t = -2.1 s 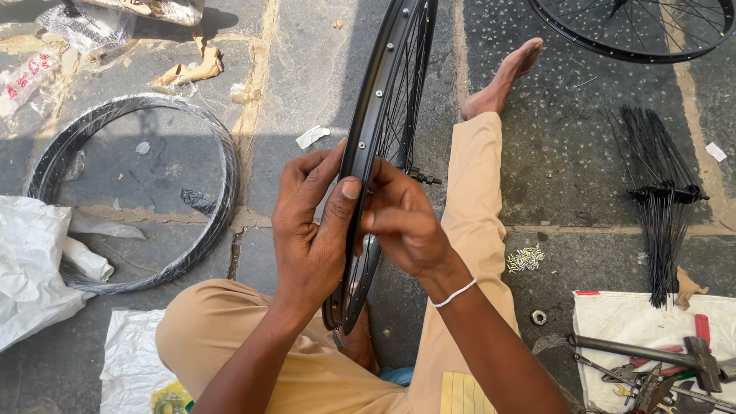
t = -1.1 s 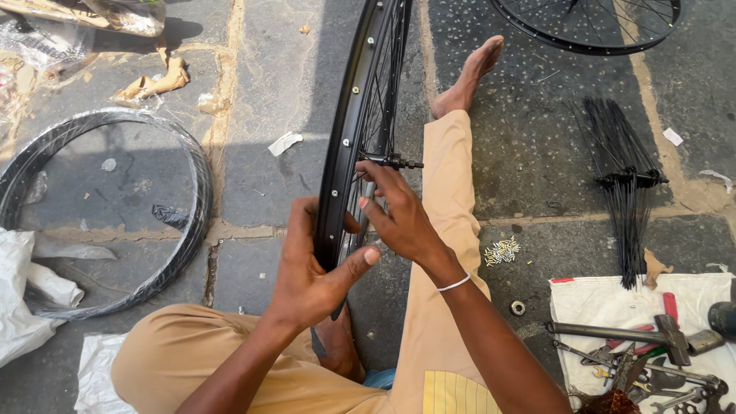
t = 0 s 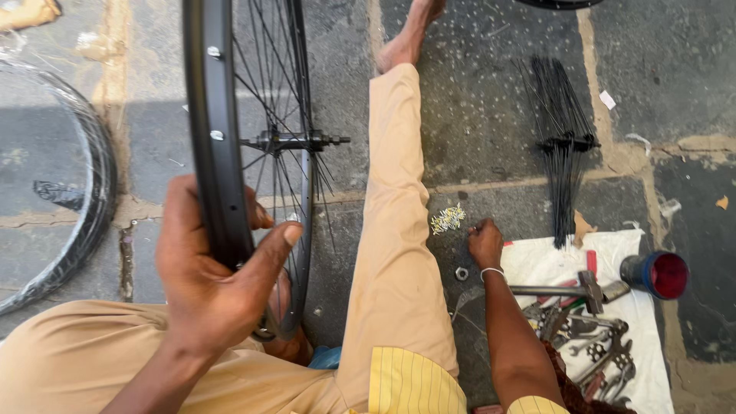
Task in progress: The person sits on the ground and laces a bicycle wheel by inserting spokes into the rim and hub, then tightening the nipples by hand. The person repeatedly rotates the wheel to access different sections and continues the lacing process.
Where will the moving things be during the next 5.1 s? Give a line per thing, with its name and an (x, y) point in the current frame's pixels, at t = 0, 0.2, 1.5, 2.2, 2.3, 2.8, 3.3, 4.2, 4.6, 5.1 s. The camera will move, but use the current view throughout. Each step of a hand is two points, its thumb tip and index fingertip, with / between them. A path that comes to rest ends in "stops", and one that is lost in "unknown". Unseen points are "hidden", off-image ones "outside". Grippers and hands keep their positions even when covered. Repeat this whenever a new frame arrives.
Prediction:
black partly laced bicycle wheel: (274, 140) (262, 141) (228, 189) (236, 172) (234, 169) (214, 186) (288, 160) (245, 166) (251, 169) (254, 177)
small round metal spoke key: (461, 274) (461, 274) (461, 274) (461, 274) (461, 274) (461, 274) (463, 270) (166, 276) (184, 287) (177, 295)
left hand: (296, 223)/(245, 195) (310, 230)/(266, 200) (256, 212)/(272, 198) (193, 229)/(182, 156) (194, 230)/(180, 160) (130, 229)/(134, 175) (146, 245)/(175, 237) (112, 304)/(86, 261) (129, 308)/(142, 291) (123, 300)/(139, 300)
right hand: (473, 229)/(480, 228) (466, 221)/(473, 220) (322, 164)/(325, 149) (254, 208)/(217, 186) (246, 209)/(214, 185) (424, 176)/(421, 162) (462, 286)/(465, 273) (176, 301)/(157, 240) (185, 294)/(166, 244) (193, 325)/(157, 276)

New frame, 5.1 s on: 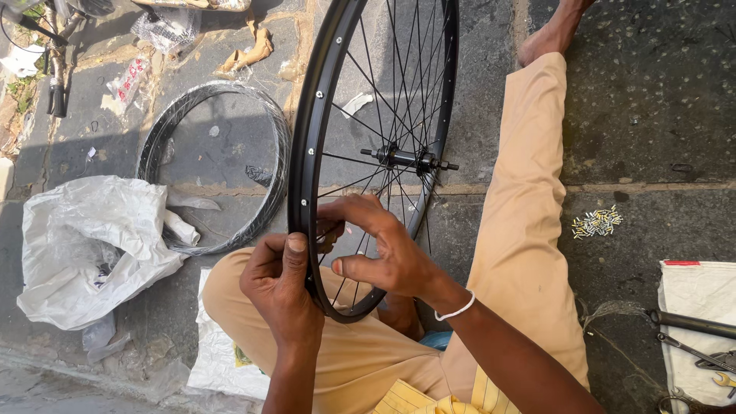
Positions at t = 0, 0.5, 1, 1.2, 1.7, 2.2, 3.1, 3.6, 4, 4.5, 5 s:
black partly laced bicycle wheel: (391, 156) (385, 159) (389, 130) (374, 105) (376, 93) (393, 94) (400, 105) (387, 111) (377, 120) (366, 141) (356, 145)
small round metal spoke key: (325, 236) (331, 233) (453, 213) (444, 224) stops
left hand: (295, 233)/(304, 237) (300, 237)/(297, 224) (309, 178)/(317, 192) (299, 114)/(327, 149) (394, 161)/(364, 113) (395, 172)/(361, 122) (401, 166)/(367, 146) (405, 172)/(379, 164) (427, 178)/(397, 160) (428, 191)/(403, 157) (437, 191)/(407, 166)
right hand: (333, 263)/(316, 221) (334, 250)/(340, 229) (451, 212)/(462, 208) (468, 179)/(470, 176) (410, 137)/(419, 123) (431, 116)/(438, 120) (587, 184)/(595, 177) (612, 229)/(620, 224) (590, 192)/(593, 186) (381, 162)/(363, 115) (388, 166)/(359, 118)

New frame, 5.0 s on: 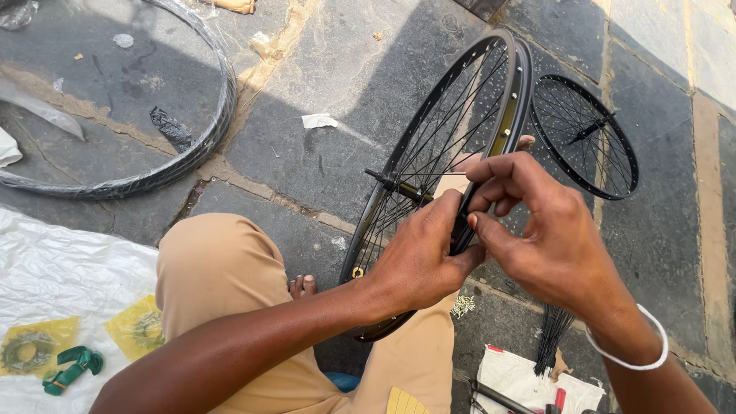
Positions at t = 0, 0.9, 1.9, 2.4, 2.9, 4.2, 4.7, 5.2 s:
black partly laced bicycle wheel: (435, 190) (464, 189) (472, 196) (456, 182) (448, 184) (440, 189) (442, 203) (433, 208)
small round metal spoke key: (358, 273) (358, 273) (358, 273) (358, 273) (358, 273) (427, 260) (391, 239) (377, 246)
small metal spoke nipple: hidden hidden (422, 216) (409, 233) (395, 237) hidden hidden hidden
left hand: (485, 253)/(461, 224) (465, 197)/(465, 165) (442, 184)/(438, 169) (447, 198)/(445, 180) (455, 189)/(451, 162) (396, 178)/(387, 146) (370, 228)/(361, 193) (358, 234)/(342, 225)
right hand: (475, 221)/(472, 175) (457, 227)/(443, 191) (446, 197)/(410, 205) (443, 209)/(424, 208) (437, 210)/(422, 199) (419, 276)/(423, 258) (375, 256)/(398, 237) (378, 266)/(369, 232)

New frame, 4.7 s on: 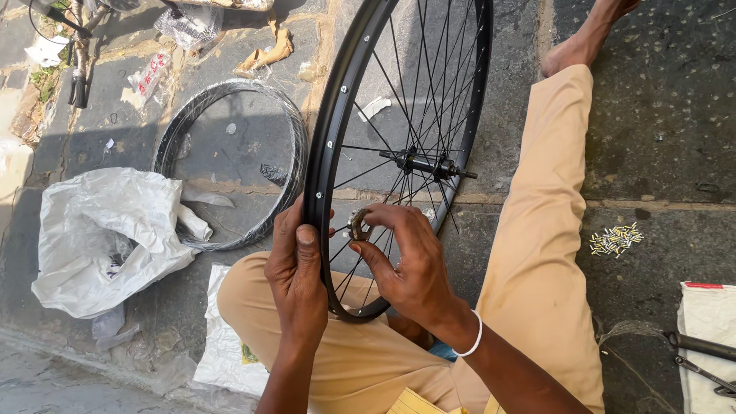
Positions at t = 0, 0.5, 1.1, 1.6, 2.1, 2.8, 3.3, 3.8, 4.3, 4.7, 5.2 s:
black partly laced bicycle wheel: (408, 162) (412, 169) (420, 166) (422, 171) (417, 163) (412, 119) (400, 120) (420, 127) (417, 134) (395, 152) (386, 158)
small round metal spoke key: (359, 224) (341, 239) (354, 242) (362, 240) (407, 185) (468, 242) stops
left hand: (308, 229)/(311, 192) (311, 235)/(314, 226) (321, 227)/(326, 238) (330, 243)/(338, 227) (329, 251)/(325, 234) (410, 177)/(383, 150) (420, 185)/(386, 156) (439, 206)/(410, 177) (466, 208)/(437, 187) (460, 201)/(434, 174) (463, 211)/(438, 182)
right hand: (356, 245)/(368, 219) (348, 257)/(337, 224) (367, 256)/(364, 239) (352, 249)/(357, 218) (404, 200)/(411, 190) (447, 172)/(452, 143) (424, 167)/(442, 130) (624, 267)/(638, 270) (628, 174)/(618, 166) (401, 181)/(374, 125) (426, 183)/(401, 126)

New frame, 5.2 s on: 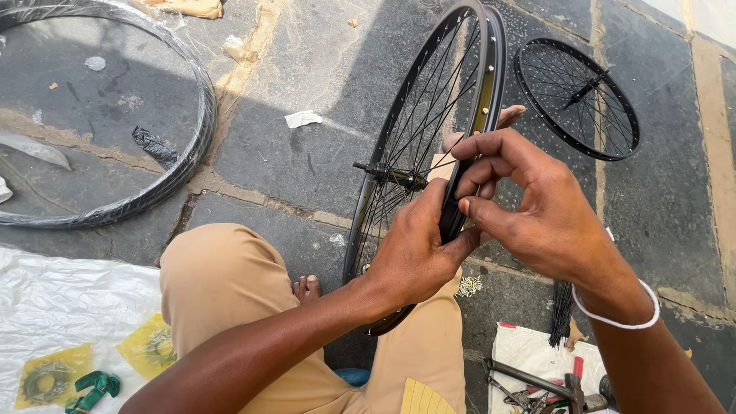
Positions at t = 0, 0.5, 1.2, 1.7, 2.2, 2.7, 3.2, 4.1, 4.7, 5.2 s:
black partly laced bicycle wheel: (423, 176) (425, 178) (432, 169) (454, 175) (458, 177) (438, 157) (424, 150) (444, 140) (397, 139) (437, 141)
left hand: (482, 234)/(460, 207) (462, 220)/(459, 191) (409, 190)/(405, 154) (404, 182)/(396, 157) (408, 195)/(396, 162) (405, 147)/(405, 181) (439, 136)/(432, 169) (434, 213)/(408, 180) (429, 217)/(403, 181) (424, 215)/(402, 182)
right hand: (465, 205)/(457, 155) (453, 208)/(459, 197) (410, 200)/(389, 186) (418, 209)/(401, 178) (406, 214)/(417, 180) (381, 273)/(380, 254) (368, 268)/(376, 269) (402, 186)/(406, 169) (387, 174)/(385, 192) (407, 195)/(412, 183)

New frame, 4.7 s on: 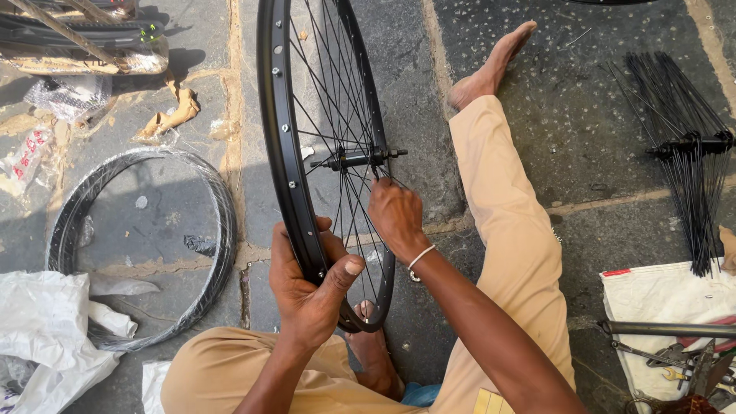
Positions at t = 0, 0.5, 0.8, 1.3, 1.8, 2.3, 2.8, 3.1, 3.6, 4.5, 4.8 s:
black partly laced bicycle wheel: (339, 159) (338, 167) (335, 162) (333, 163) (334, 164) (333, 166) (336, 160) (337, 165) (333, 177) (329, 213) (311, 216)
left hand: (359, 257)/(323, 226) (355, 254)/(326, 225) (358, 256)/(323, 225) (354, 256)/(322, 228) (355, 254)/(322, 225) (357, 255)/(325, 226) (361, 260)/(329, 231) (363, 261)/(331, 233) (356, 260)/(321, 233) (363, 272)/(331, 256) (367, 268)/(338, 253)
right hand: (372, 182)/(381, 199) (388, 203)/(390, 187) (362, 182)/(372, 191) (370, 194)/(377, 194) (357, 186)/(366, 187) (358, 192)/(365, 189) (365, 188)/(378, 193) (370, 182)/(379, 185) (346, 230)/(347, 198) (527, 264)/(533, 261) (520, 249)/(529, 253)

